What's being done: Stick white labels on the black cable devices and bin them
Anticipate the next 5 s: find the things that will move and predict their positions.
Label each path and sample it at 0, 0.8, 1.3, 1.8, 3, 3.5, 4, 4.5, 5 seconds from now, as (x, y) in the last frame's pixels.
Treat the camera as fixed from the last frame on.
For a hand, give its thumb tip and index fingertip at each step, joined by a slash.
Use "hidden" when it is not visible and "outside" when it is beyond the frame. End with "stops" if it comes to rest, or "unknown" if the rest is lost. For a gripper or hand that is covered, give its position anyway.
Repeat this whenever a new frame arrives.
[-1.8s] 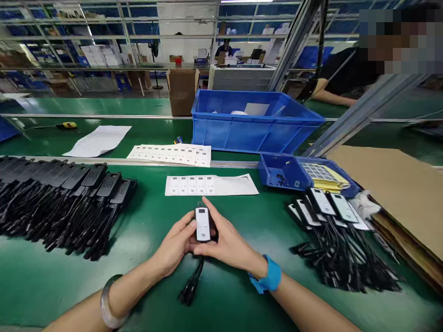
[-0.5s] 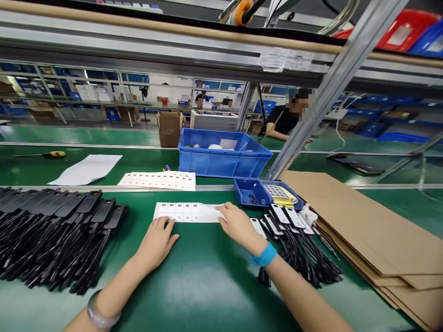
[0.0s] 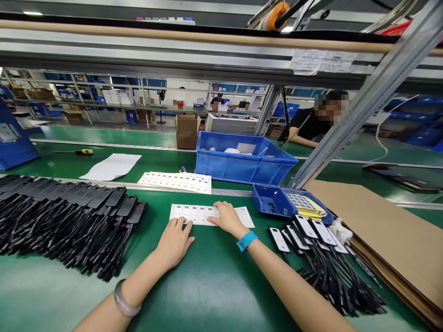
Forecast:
black cable device: (137, 213) (137, 213) (137, 213) (134, 210) (214, 250) (216, 253) (217, 253) (216, 253) (211, 249)
white label backing strip: (211, 216) (211, 217) (202, 211) stops
white label: (209, 215) (211, 215) (225, 201) (220, 222) (218, 244) (218, 249) (218, 250) (217, 250) (211, 246)
left hand: (192, 236)/(193, 222) (191, 236)/(192, 222) (188, 234)/(184, 219) (129, 209)/(125, 206) (221, 264)/(215, 242) (224, 259)/(216, 243) (226, 258)/(219, 245) (224, 256)/(218, 245) (213, 239)/(211, 239)
right hand: (210, 218)/(214, 209) (214, 213)/(212, 213) (233, 203)/(230, 204) (230, 221)/(230, 223) (222, 233)/(225, 236) (217, 238)/(221, 239) (219, 236)/(222, 238) (217, 237)/(219, 232) (204, 267)/(209, 222)

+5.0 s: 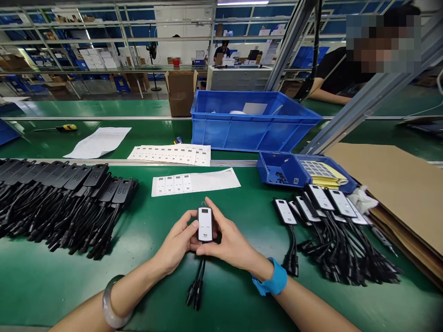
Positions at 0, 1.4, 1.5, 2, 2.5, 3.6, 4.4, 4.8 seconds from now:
black cable device: (205, 227) (293, 210) stops
black cable device: (123, 192) (123, 192) (123, 192) (123, 192) (124, 190) (204, 227) (208, 231) (208, 231)
white label backing strip: (196, 182) (196, 182) (196, 182) (198, 192) (198, 186) stops
white label: (205, 224) (293, 209) stops
white label: (187, 183) (187, 183) (187, 183) (189, 191) (201, 205) (210, 222) (210, 228) (210, 228)
left hand: (205, 219)/(205, 216) (178, 209)/(182, 199) (178, 209)/(182, 199) (178, 211)/(182, 199) (121, 192)/(123, 182) (211, 248)/(207, 215) (215, 242)/(212, 218) (216, 242)/(211, 217)
right hand: (195, 247)/(203, 198) (210, 188)/(206, 182) (194, 188)/(197, 177) (192, 187)/(189, 188) (214, 202)/(214, 207) (215, 207)/(218, 213) (210, 213)/(214, 217) (210, 212)/(215, 214)

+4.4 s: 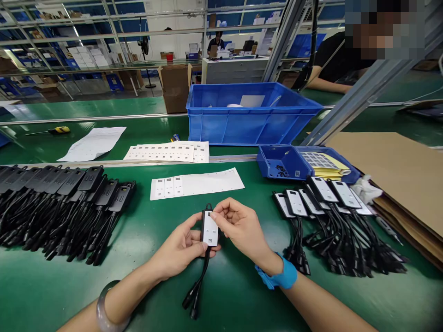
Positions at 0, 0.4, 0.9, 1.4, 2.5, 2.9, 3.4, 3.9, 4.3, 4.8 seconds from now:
black cable device: (209, 231) (209, 231) (204, 226) (202, 226) (301, 200) stops
white label backing strip: (197, 184) (197, 184) (197, 184) (197, 184) (197, 184) (200, 184) (200, 183) (198, 182) (201, 182) (187, 178)
white label: (211, 228) (211, 228) (204, 223) (202, 223) (301, 200) stops
white label: (178, 186) (178, 186) (178, 186) (178, 186) (178, 186) (178, 186) (178, 186) (179, 184) (177, 188) (192, 187)
left hand: (217, 243)/(213, 217) (218, 244)/(212, 216) (200, 219)/(204, 212) (206, 222)/(205, 214) (170, 209)/(175, 198) (169, 210)/(176, 199) (170, 210)/(176, 198) (170, 213)/(177, 196) (171, 213)/(176, 196) (125, 197)/(130, 187)
right hand: (210, 213)/(215, 216) (210, 211)/(216, 213) (193, 240)/(199, 201) (204, 222)/(201, 196) (195, 189)/(191, 178) (179, 192)/(186, 175) (179, 190)/(184, 173) (180, 187)/(181, 173) (179, 181)/(175, 178) (205, 181)/(205, 183)

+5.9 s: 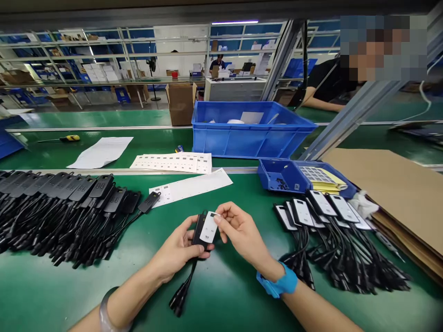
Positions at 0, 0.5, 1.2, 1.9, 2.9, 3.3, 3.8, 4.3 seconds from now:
black cable device: (203, 232) (207, 235) (209, 235) (211, 234) (205, 234) (204, 232) (276, 202) (303, 215)
white label: (210, 227) (209, 231) (210, 231) (212, 231) (205, 230) (205, 230) (276, 201) (304, 214)
left hand: (211, 249)/(206, 221) (214, 252)/(212, 221) (215, 243)/(212, 220) (217, 244)/(211, 222) (203, 223)/(207, 221) (206, 227)/(205, 219) (193, 224)/(189, 203) (183, 222)/(183, 206)
right hand: (214, 215)/(217, 218) (211, 219)/(214, 222) (213, 220)/(215, 221) (213, 220)/(215, 221) (198, 246)/(203, 205) (205, 231)/(202, 207) (274, 213)/(273, 187) (240, 204)/(233, 193)

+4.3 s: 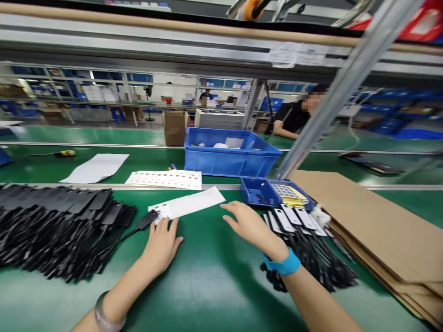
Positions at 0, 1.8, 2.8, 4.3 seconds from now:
black cable device: (147, 220) hidden (157, 215) (198, 237)
white label backing strip: (187, 204) (187, 212) (212, 211) (212, 211)
white label: (165, 209) (162, 219) hidden (200, 234)
left hand: (176, 234)/(176, 218) (165, 240)/(164, 220) (169, 215)/(165, 213) (205, 247)/(200, 235)
right hand: (225, 215)/(219, 206) (169, 211)/(169, 211) unknown

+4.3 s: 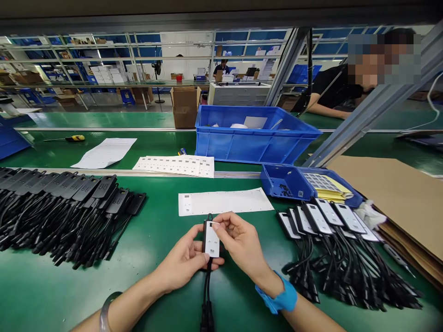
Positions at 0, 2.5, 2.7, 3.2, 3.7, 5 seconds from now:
black cable device: (210, 241) (186, 232) (214, 226) (320, 211) (325, 214) (325, 214)
black cable device: (136, 204) (136, 204) (136, 204) (136, 204) (136, 204) (174, 213)
white label backing strip: (225, 201) (220, 211) (200, 203) (203, 210) (210, 216) (210, 202)
white label: (213, 239) (188, 231) (218, 225) (321, 210) (325, 213) (325, 213)
white label: (187, 204) hidden hidden (185, 217) (201, 225) (214, 222)
left hand: (219, 253)/(212, 232) (179, 229)/(179, 206) (175, 224)/(176, 203) (175, 222)/(177, 201) (186, 231)/(184, 204) (180, 207)/(177, 211)
right hand: (213, 223)/(213, 226) (194, 241)/(190, 223) (222, 231)/(212, 213) (330, 216)/(319, 202) (194, 222)/(189, 216) (224, 222)/(223, 220)

